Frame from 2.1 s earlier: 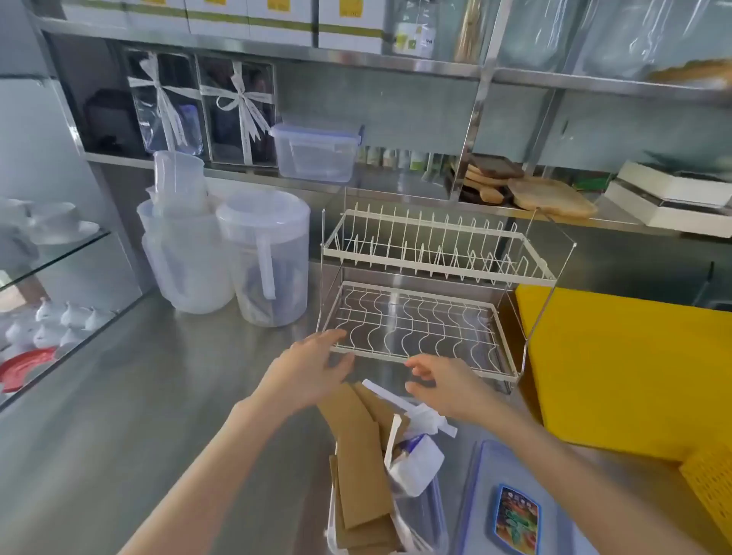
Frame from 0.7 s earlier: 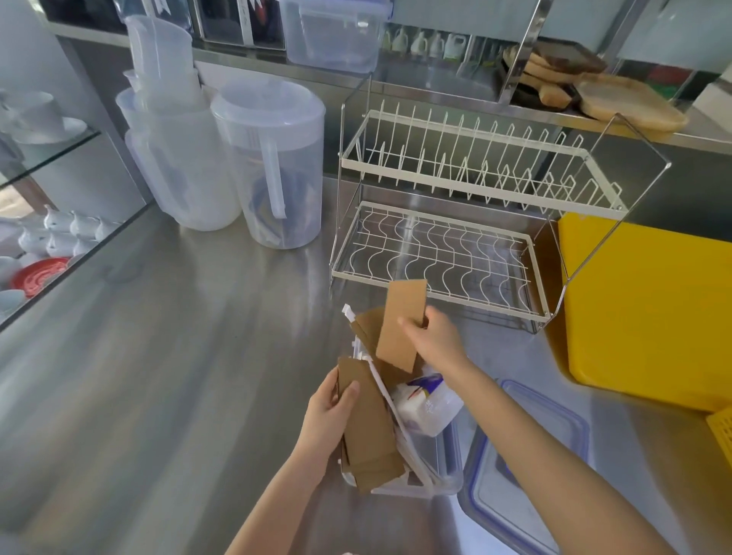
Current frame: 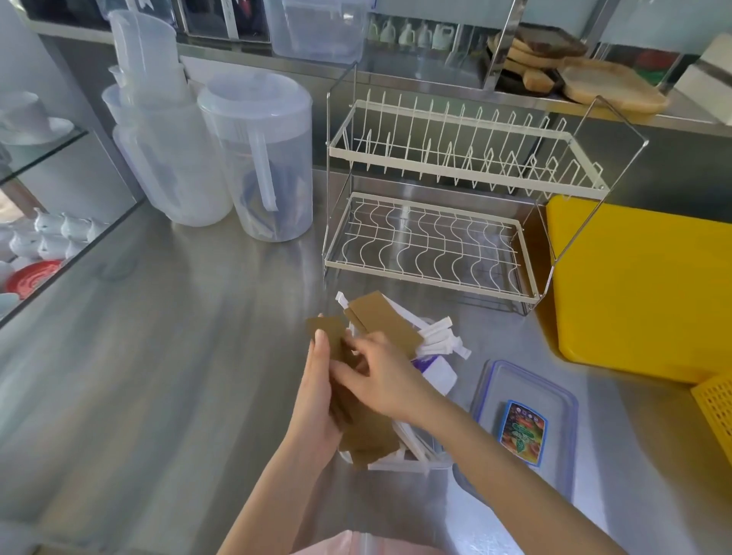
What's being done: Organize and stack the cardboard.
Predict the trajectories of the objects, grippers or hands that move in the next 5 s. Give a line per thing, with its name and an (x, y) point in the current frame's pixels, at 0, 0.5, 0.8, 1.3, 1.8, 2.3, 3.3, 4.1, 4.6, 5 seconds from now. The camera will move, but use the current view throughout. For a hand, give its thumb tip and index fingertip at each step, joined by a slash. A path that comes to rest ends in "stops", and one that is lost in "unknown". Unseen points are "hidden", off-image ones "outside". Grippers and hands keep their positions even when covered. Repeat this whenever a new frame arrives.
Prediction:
stack of brown cardboard sleeves: (345, 383) (320, 372) (311, 375) (319, 386) (345, 368) (329, 373) (273, 408) (336, 396) (327, 387) (334, 370)
left hand: (325, 332)/(353, 328) (325, 339)/(330, 335) (315, 341)/(325, 339) (326, 355)/(319, 325) (340, 319)/(348, 313) (329, 326)/(328, 301) (280, 366)/(273, 341) (352, 343)/(338, 324) (325, 335)/(331, 319) (335, 327)/(324, 314)
right hand: (325, 363)/(326, 350) (370, 332)/(392, 313) (361, 341)/(389, 308) (383, 322)/(386, 319) (356, 350)/(363, 344) (405, 315)/(408, 348) (338, 431)/(361, 390) (364, 388)/(354, 345) (334, 415)/(329, 358) (368, 359)/(366, 342)

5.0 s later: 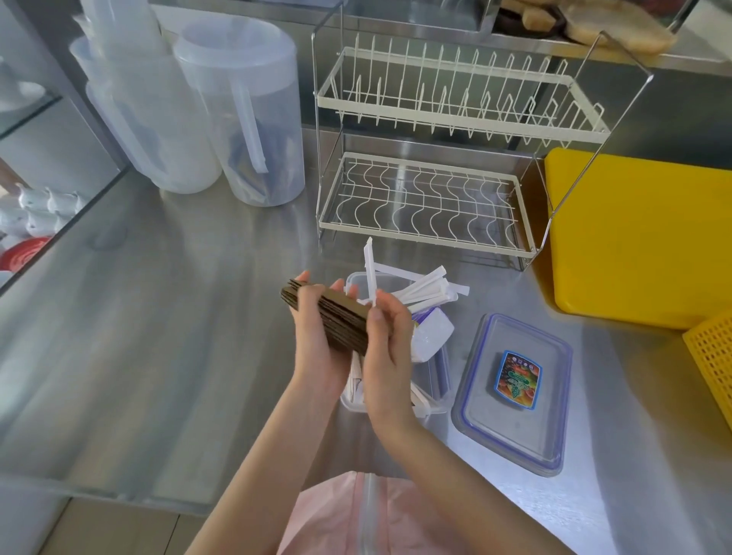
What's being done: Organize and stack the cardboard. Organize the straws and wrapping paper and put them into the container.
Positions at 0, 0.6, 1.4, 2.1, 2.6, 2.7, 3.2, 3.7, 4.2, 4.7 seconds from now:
stack of brown cardboard sleeves: (331, 317) (333, 318) (323, 315) (309, 326) (311, 327) (311, 327) (316, 331) (325, 334) (326, 333) (332, 329)
bundle of paper-wrapped straws: (419, 293) (419, 293) (395, 295) (382, 303) (384, 304) (384, 299) (367, 330) (406, 339) stops
white and purple tissue pack: (429, 334) (429, 334) (429, 334) (429, 334) (429, 334) (429, 334) (429, 334) (413, 342) (409, 306) (407, 315)
left hand: (331, 280)/(319, 267) (334, 281)/(320, 259) (326, 277)/(317, 253) (311, 287)/(303, 263) (312, 287)/(303, 263) (313, 287)/(303, 263) (319, 291)/(310, 266) (330, 294)/(321, 269) (333, 295)/(324, 270) (337, 291)/(331, 268)
right hand: (365, 308)/(362, 293) (387, 280)/(370, 273) (417, 264)/(410, 263) (393, 299)/(383, 282) (407, 302)/(406, 294) (412, 295)/(407, 289) (364, 306)/(377, 322) (398, 341)/(410, 328) (395, 324)/(417, 306) (414, 336)/(414, 317)

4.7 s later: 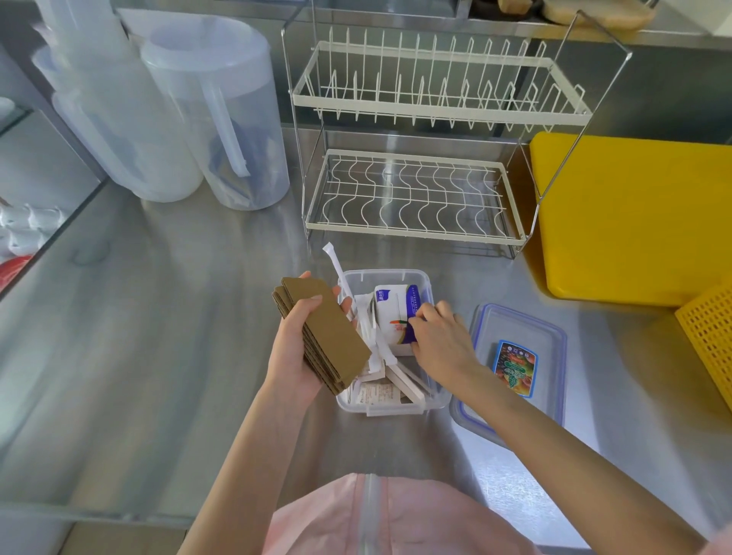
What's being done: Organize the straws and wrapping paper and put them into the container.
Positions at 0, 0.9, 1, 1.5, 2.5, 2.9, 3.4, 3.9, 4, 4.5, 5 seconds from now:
stack of brown cardboard sleeves: (323, 333) (401, 299) (406, 295) (413, 304) (406, 311) (409, 313) stops
bundle of paper-wrapped straws: (368, 332) (368, 332) (368, 332) (368, 332) (368, 332) (368, 332) (362, 322) (366, 333) (366, 330) (352, 309) (337, 327)
white and purple tissue pack: (397, 314) hidden hidden hidden hidden (383, 304) stops
left hand: (325, 294)/(317, 270) (406, 279)/(409, 273) (410, 278)/(415, 273) (411, 292)/(393, 281) (395, 305)/(383, 288) (391, 314)/(383, 287) (390, 345)/(365, 323) (379, 360)/(362, 314) (375, 356)/(357, 303) (361, 315)/(352, 305) (336, 342)/(335, 348)
right hand: (407, 333)/(407, 313) (431, 291)/(416, 283) (431, 290)/(417, 282) (423, 303)/(427, 286) (412, 342)/(412, 308) (414, 331)/(415, 311) (394, 361)/(401, 361) (405, 373)/(409, 371) (405, 373)/(410, 371) (400, 375)/(404, 371) (382, 385)/(395, 386)

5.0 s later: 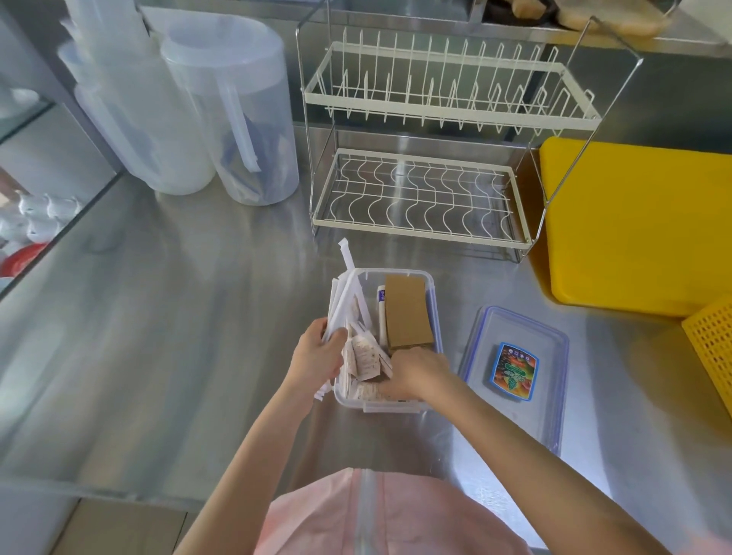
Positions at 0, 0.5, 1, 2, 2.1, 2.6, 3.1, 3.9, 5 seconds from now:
bundle of paper-wrapped straws: (339, 320) (337, 315) (336, 316) (339, 284) (344, 284) (374, 313) (361, 323) (313, 349) (316, 355)
left hand: (338, 335)/(335, 341) (356, 314)/(348, 335) (354, 310)/(366, 320) (361, 292)/(369, 286) (371, 294)/(373, 290) (403, 323)/(399, 321) (391, 306)/(377, 319) (339, 342)/(335, 345) (340, 345)/(339, 351)
right hand: (382, 380)/(394, 382) (399, 345)/(412, 362) (347, 354)/(357, 351) (358, 274)/(356, 278) (374, 259)/(364, 263) (371, 245)/(348, 253) (361, 233)/(341, 239) (349, 319)/(354, 312) (359, 367)/(346, 348)

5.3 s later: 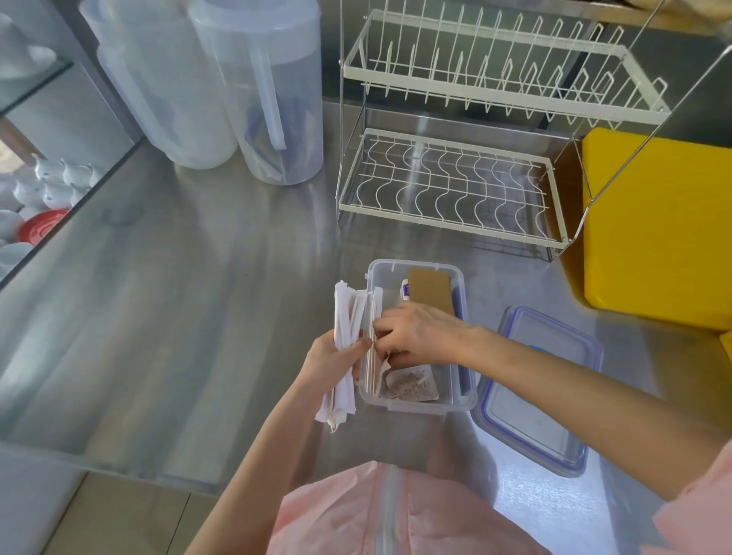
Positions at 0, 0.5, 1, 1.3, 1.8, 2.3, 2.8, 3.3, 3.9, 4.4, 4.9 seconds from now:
bundle of paper-wrapped straws: (344, 352) (354, 360) (373, 347) (405, 334) (418, 336) (418, 348) (408, 346) (398, 338) stops
brown and white sugar packets: (403, 375) (415, 381) (409, 381) (421, 384) (422, 385) (430, 384) (425, 386) (418, 387) (423, 386) (458, 361) (430, 327)
left hand: (364, 338)/(366, 345) (364, 338)/(366, 345) (377, 315)/(369, 313) (393, 315)/(387, 302) (396, 332)/(381, 296) (407, 329)/(387, 285) (389, 337)/(363, 304) (369, 341)/(366, 329) (370, 343)/(368, 330) (371, 337)/(363, 319) (446, 323)/(458, 317)
right hand: (393, 362)/(389, 357) (430, 375)/(432, 367) (441, 382)/(424, 371) (441, 384)/(421, 365) (441, 375)/(425, 366) (447, 374)/(426, 365) (433, 386)/(412, 377) (428, 385)/(404, 371) (436, 384)/(428, 382) (450, 370)/(437, 356) (415, 333)/(405, 325)

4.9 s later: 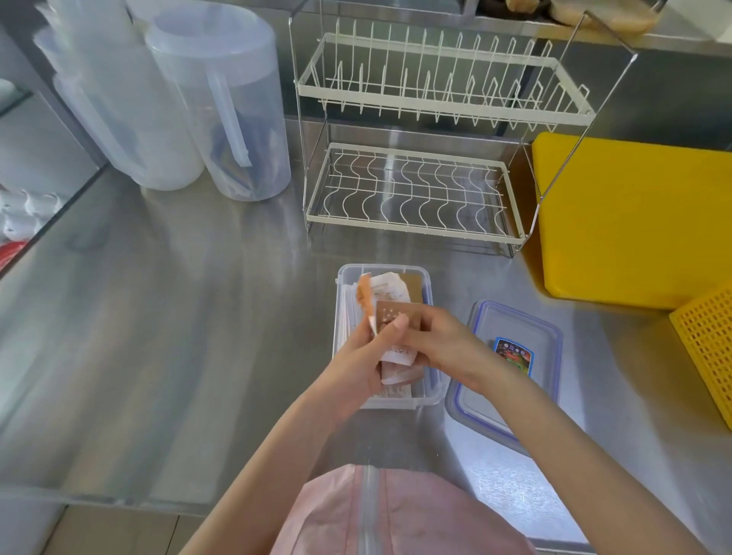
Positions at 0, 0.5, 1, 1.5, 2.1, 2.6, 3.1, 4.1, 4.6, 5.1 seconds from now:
brown and white sugar packets: (389, 320) (345, 323) (336, 333) (341, 334) (353, 328) (378, 334) (387, 346) (409, 312) (395, 337) (428, 322)
left hand: (405, 317)/(420, 311) (344, 312)/(360, 308) (337, 323)/(345, 312) (339, 323)/(346, 308) (360, 315)/(376, 318) (375, 315)/(396, 311) (395, 337)/(418, 339) (406, 339)/(393, 343) (386, 317)/(386, 316) (363, 322)/(363, 300)
right hand: (379, 329)/(371, 323) (380, 322)/(382, 298) (402, 384)/(401, 382) (400, 367)/(397, 371) (429, 298)/(433, 302) (389, 321)/(402, 285) (403, 303)/(408, 290) (413, 308)/(403, 304) (397, 322)/(386, 312) (426, 314)/(419, 305)

